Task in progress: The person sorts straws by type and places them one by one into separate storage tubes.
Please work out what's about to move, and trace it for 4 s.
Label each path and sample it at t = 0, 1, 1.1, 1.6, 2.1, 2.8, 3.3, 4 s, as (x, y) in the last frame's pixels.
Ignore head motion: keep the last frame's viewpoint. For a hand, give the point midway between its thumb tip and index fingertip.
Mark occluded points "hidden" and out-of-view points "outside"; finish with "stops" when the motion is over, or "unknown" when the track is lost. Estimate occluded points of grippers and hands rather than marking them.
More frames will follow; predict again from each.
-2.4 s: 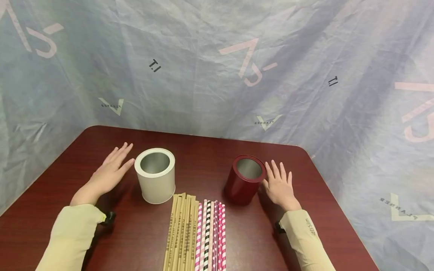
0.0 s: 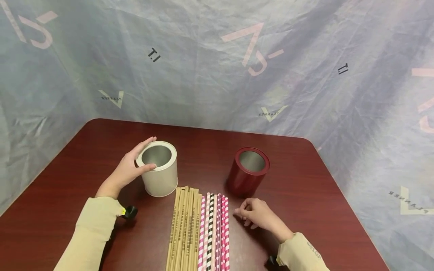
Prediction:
pink and white striped straw: (227, 234) (233, 233) (233, 233) (236, 227) (233, 219) (230, 194) (224, 165) (197, 140)
right hand: (238, 213) (227, 218) (228, 217) (232, 208) (228, 201) (226, 183) (220, 161) (196, 138)

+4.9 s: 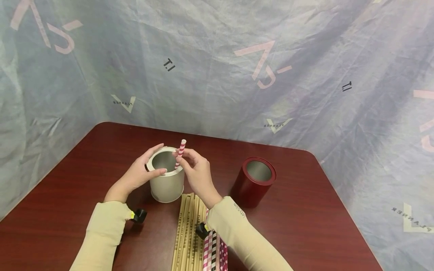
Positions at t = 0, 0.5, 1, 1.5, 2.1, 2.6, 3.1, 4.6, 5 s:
magenta straw with white dots: (225, 254) (225, 254) (225, 254) (225, 254) (225, 254) (225, 254) (225, 254) (225, 254) (233, 244)
right hand: (175, 155) (178, 156) (195, 158) (214, 171) (222, 186) (224, 196) (225, 218) (223, 228) (222, 229)

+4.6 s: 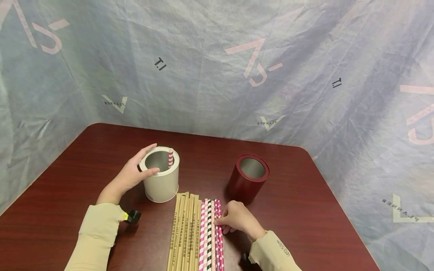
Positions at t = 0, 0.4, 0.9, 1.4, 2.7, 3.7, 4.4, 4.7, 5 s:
magenta straw with white dots: (220, 236) (220, 236) (220, 234) (221, 225) (220, 189) (205, 149) (180, 154) (176, 157) (174, 160)
right hand: (218, 226) (217, 227) (218, 222) (219, 207) (219, 179) (210, 145) (182, 147) (175, 151) (172, 156)

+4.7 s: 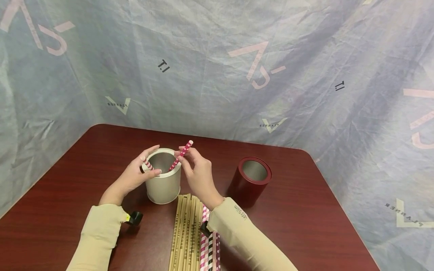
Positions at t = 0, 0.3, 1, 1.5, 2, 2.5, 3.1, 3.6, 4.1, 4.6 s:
right hand: (177, 153) (174, 157) (173, 161) (186, 161) (201, 168) (207, 174) (208, 185) (213, 194) (216, 209) (216, 219)

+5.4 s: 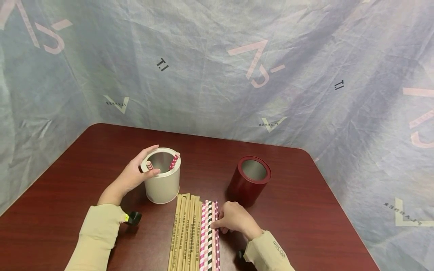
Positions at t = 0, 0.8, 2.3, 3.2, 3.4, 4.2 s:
purple straw with white dots: (217, 238) (217, 236) (221, 226) (220, 202) (220, 199) (222, 184)
right hand: (216, 230) (216, 227) (217, 214) (219, 192) (219, 190) (221, 181)

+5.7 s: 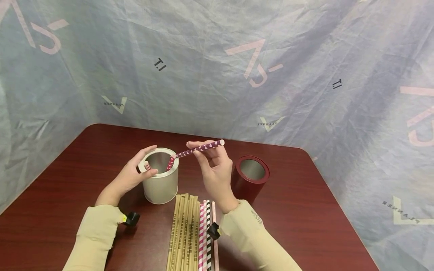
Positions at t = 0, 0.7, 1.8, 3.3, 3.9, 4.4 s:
purple straw with white dots: (197, 150) (177, 157) (172, 159) stops
right hand: (195, 148) (173, 154) (167, 161) (187, 159) (198, 167) (202, 173)

